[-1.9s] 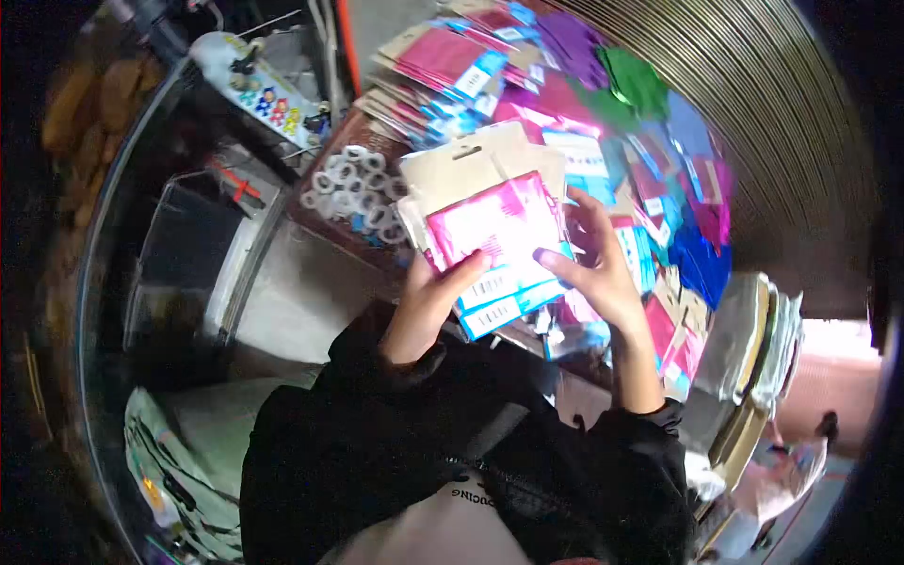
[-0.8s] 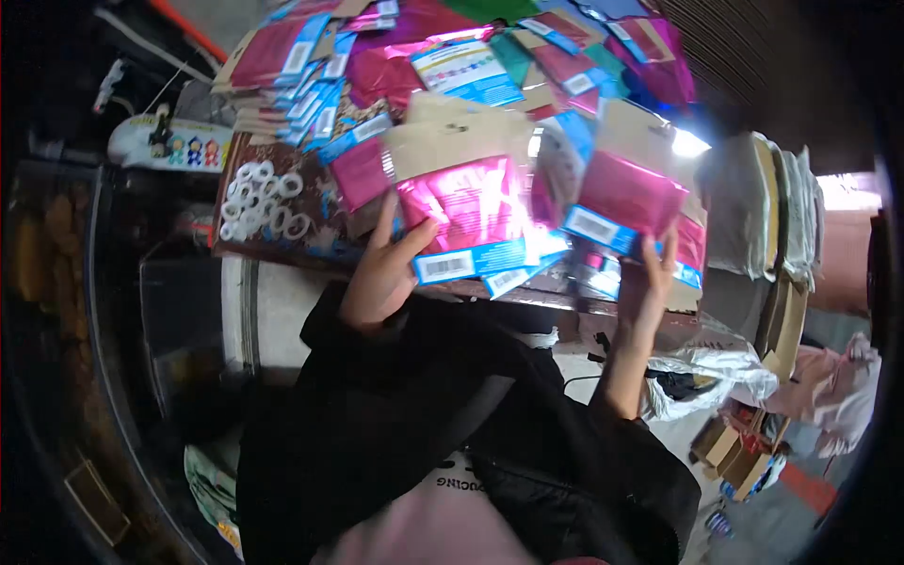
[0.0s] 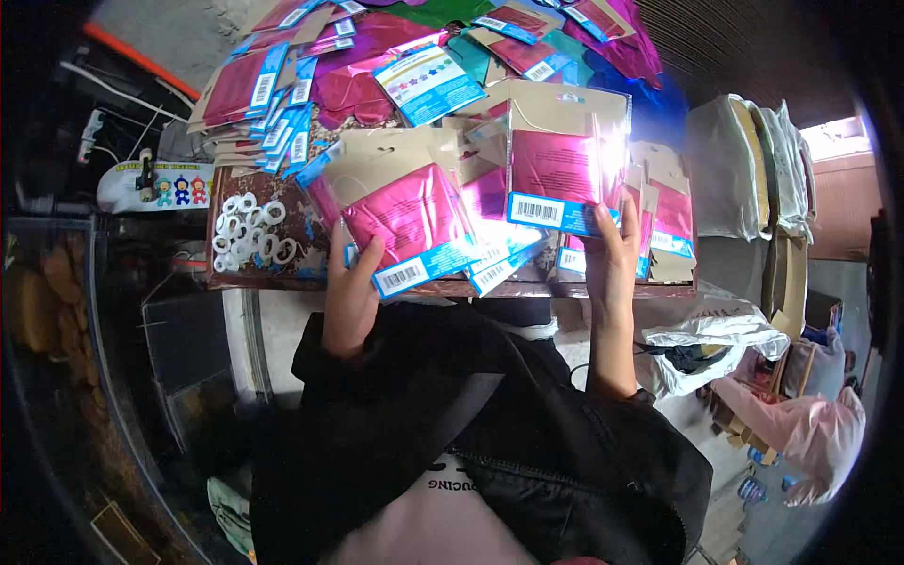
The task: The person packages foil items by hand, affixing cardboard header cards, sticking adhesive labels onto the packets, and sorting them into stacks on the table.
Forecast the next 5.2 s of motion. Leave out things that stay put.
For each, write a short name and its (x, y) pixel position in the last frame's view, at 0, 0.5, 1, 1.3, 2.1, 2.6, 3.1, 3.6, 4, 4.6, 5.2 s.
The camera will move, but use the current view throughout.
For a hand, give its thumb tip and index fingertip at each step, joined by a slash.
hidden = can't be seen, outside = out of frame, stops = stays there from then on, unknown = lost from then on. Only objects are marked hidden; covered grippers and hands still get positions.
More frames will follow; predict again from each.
pink foil packet with header card: (568, 158) (383, 68) (263, 52) (261, 44) stops
bunch of pink foil packets: (400, 212) (362, 227) (313, 230) (335, 223) (405, 215) (393, 204) (474, 203) stops
small bunch of pink foil packets: hidden hidden hidden hidden (554, 180) (505, 214) (580, 236) (659, 114) (642, 108) stops
pink foil packet with header card: hidden hidden hidden hidden hidden (370, 223) (470, 205) (488, 200) (493, 202) (282, 186) (216, 108)
left hand: (379, 241)/(361, 205) (321, 274)/(298, 244) (267, 288)/(250, 265) (286, 278)/(266, 251) (347, 282)/(325, 245) (354, 282)/(341, 246) (493, 299)/(499, 268) (466, 255)/(452, 249) (462, 251)/(451, 249) (267, 249)/(259, 239) (219, 123)/(210, 117)
right hand: (598, 210)/(606, 187) (448, 40)/(435, 51) (298, 15)/(315, 9) (314, 80)/(324, 72) (565, 223)/(555, 204) (531, 252)/(532, 222) (607, 263)/(618, 234) (679, 132)/(675, 129) (656, 132)/(665, 127) (545, 208)/(537, 207) (546, 232)/(537, 233)

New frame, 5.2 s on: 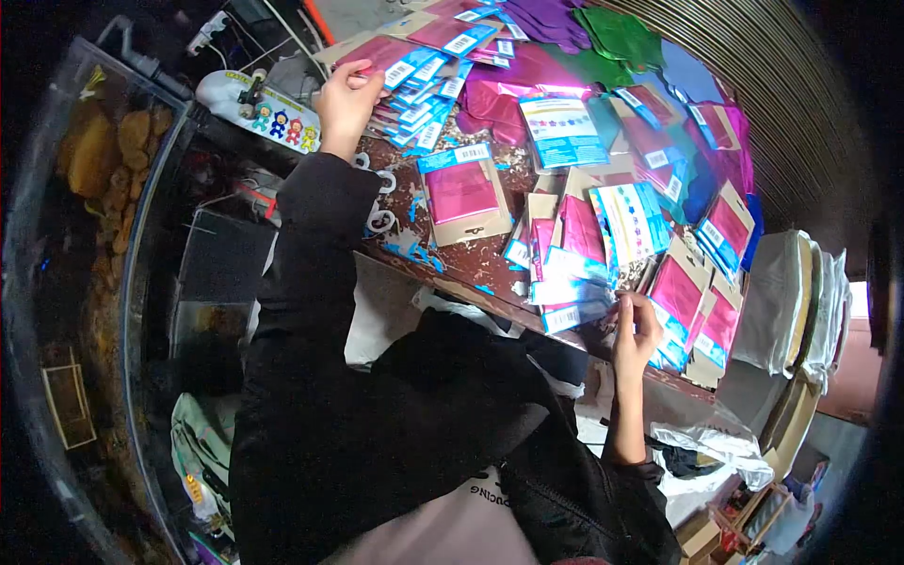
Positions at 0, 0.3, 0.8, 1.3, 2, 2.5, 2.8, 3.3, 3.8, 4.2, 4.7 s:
pink foil packet with header card: hidden hidden hidden hidden (556, 69) (556, 69) (556, 69) (566, 76) outside outside outside
left hand: (378, 77)/(369, 67) (384, 74)/(375, 67) (368, 84)/(368, 73) (285, 501)/(296, 511) outside (431, 363)/(455, 345) (490, 307)/(499, 314) (519, 126)/(521, 152) (500, 169)/(510, 190) (488, 224)/(513, 228) (444, 207)/(473, 203)
right hand: (627, 299)/(618, 297) (607, 180)/(596, 179) (534, 111)/(523, 114) outside outside (604, 192)/(600, 199) (599, 83)/(604, 86) (579, 89)/(612, 84) outside outside outside

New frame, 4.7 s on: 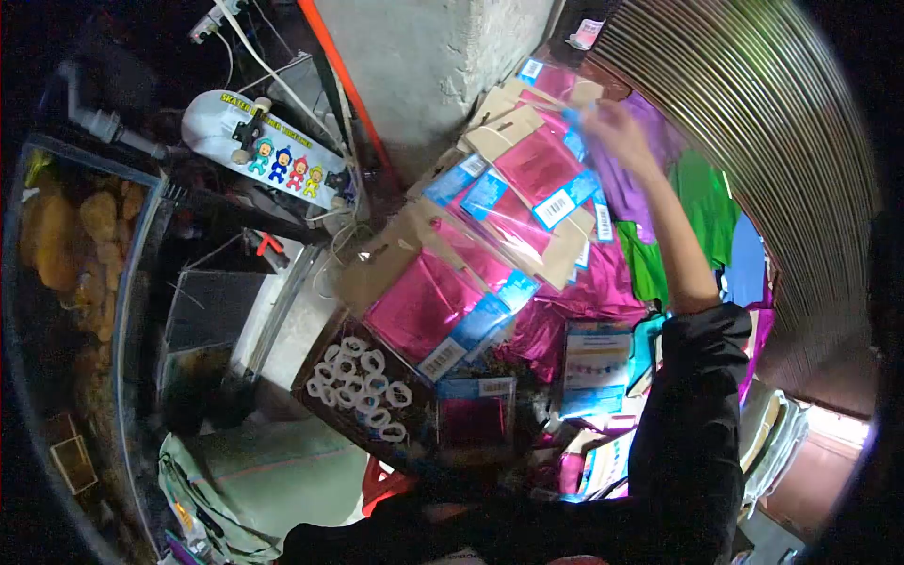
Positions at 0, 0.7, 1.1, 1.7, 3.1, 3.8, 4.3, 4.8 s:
pink foil packet with header card: (534, 164) (534, 164) (541, 144) (576, 119) (552, 81) (567, 87) stops
stack of pink foil packets: (516, 226) (516, 226) (516, 226) (516, 226) (516, 226) (550, 206) (589, 221) (636, 176)
left hand: (458, 471)/(484, 456) (438, 479)/(444, 480) (433, 153)/(424, 150) (532, 119)/(521, 89) (327, 418)/(341, 398) (504, 175)/(490, 175) (574, 190)/(574, 195) (576, 179)/(586, 126)
right hand: (587, 112)/(595, 105) (601, 140)/(610, 150) (576, 165)/(575, 165) (592, 138)/(603, 122) (579, 80)/(588, 101) (618, 219)/(621, 231) (611, 233)/(605, 228) (636, 221)/(655, 194)

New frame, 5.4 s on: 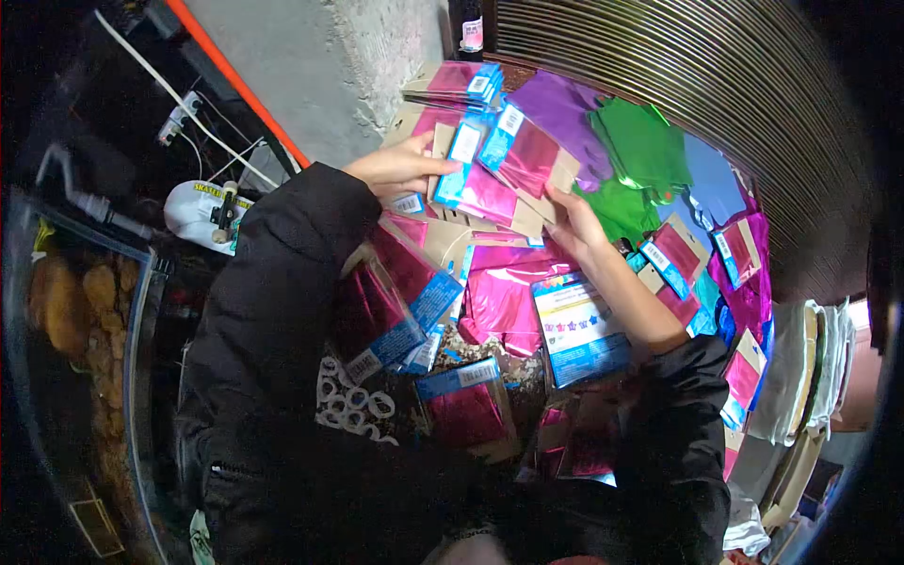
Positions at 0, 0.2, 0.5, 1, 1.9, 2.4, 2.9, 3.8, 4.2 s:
stack of pink foil packets: (492, 172) (487, 185) (477, 171) (477, 173) (544, 123) (530, 160) (519, 163) (507, 183) (522, 194)
left hand: (456, 172)/(462, 143) (448, 176)/(453, 152) (432, 164)/(437, 137) (435, 164)/(443, 131) (520, 119)/(516, 119) (478, 157)/(478, 129) (491, 138)/(489, 111) (479, 158)/(476, 160) (507, 161)/(499, 153)
right hand: (548, 188)/(540, 180) (577, 185)/(572, 183) (666, 166)/(664, 156) (575, 146)/(565, 148) (577, 150)/(568, 149) (621, 163)/(624, 135) (584, 164)/(575, 131) (532, 174)/(545, 185) (545, 176)/(541, 180)

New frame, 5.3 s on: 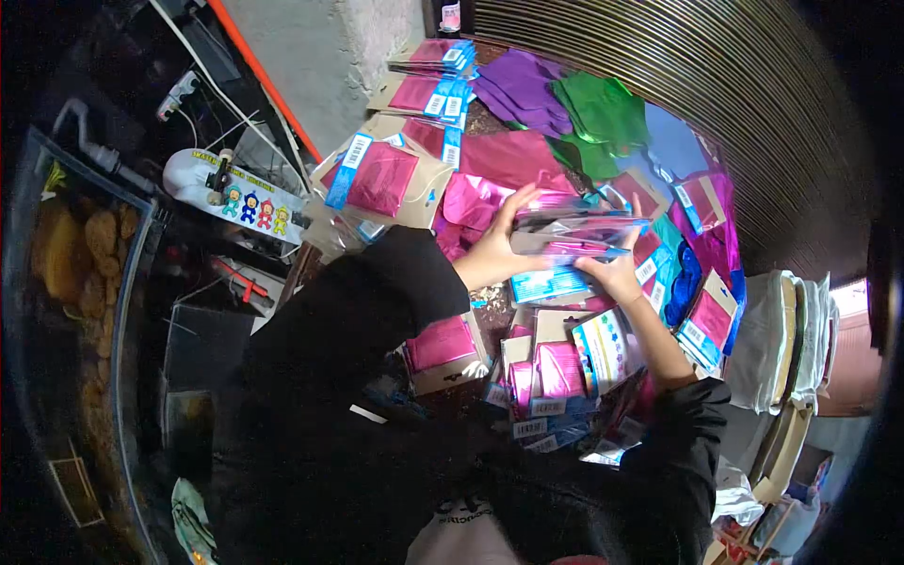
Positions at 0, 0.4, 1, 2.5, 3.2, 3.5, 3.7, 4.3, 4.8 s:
stack of pink foil packets: (576, 233) (561, 206) (564, 189) (420, 76) (415, 68) stops
stack of pink foil packets: (384, 179) (384, 179) (384, 179) (384, 179) (389, 179) (441, 169) (449, 169) (360, 181) (430, 188)
left hand: (543, 244)/(525, 187) (536, 236)/(525, 181) (536, 215)/(513, 175) (400, 105)/(416, 67) (333, 174)/(335, 154) (327, 174)/(329, 158) (323, 175)/(323, 160) (318, 170)/(315, 158) (332, 174)/(328, 158)
right hand: (578, 246)/(620, 197) (572, 234)/(603, 183) (575, 215)/(583, 189) (448, 85)/(464, 87) (443, 174)/(443, 176) (493, 161)/(490, 157) (502, 150)/(498, 137) (381, 117)/(409, 93) (470, 195)/(469, 193)

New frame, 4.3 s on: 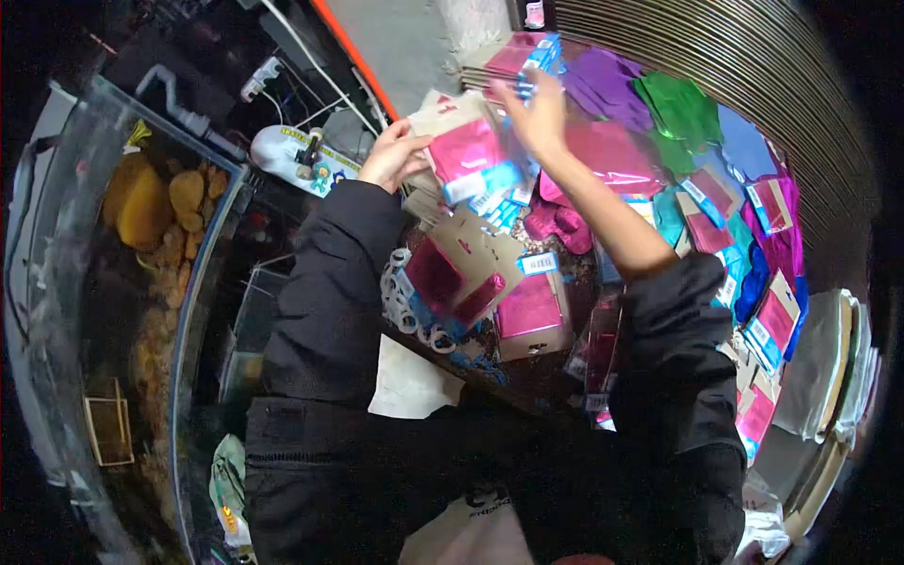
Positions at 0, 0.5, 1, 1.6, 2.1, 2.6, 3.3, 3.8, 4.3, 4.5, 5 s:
stack of pink foil packets: (466, 153) (532, 161) (519, 186) (642, 207) (563, 196) (606, 173) (526, 277) (524, 303) (545, 119) (519, 122) (488, 110)
pink foil packet with header card: hidden hidden hidden (463, 153) (475, 145) (486, 137) (492, 166) stops
left hand: (425, 140)/(421, 130) (437, 146)/(432, 132) (442, 171)/(447, 159) (441, 176)/(419, 148) (489, 150)/(501, 143) (458, 129)/(450, 116) (500, 319)/(488, 277) (515, 347)/(510, 309) (460, 117)/(449, 106) (467, 125)/(457, 114) (434, 109)/(438, 110)
right hand: (490, 94)/(513, 76) (567, 171)/(565, 170) (565, 199)/(554, 198) (662, 233)/(648, 221) (615, 207)/(601, 196) (645, 188)/(634, 179) (574, 278)/(588, 227) (568, 316)/(576, 248) (575, 121)/(569, 122) (552, 110)/(547, 112) (522, 95)/(519, 101)

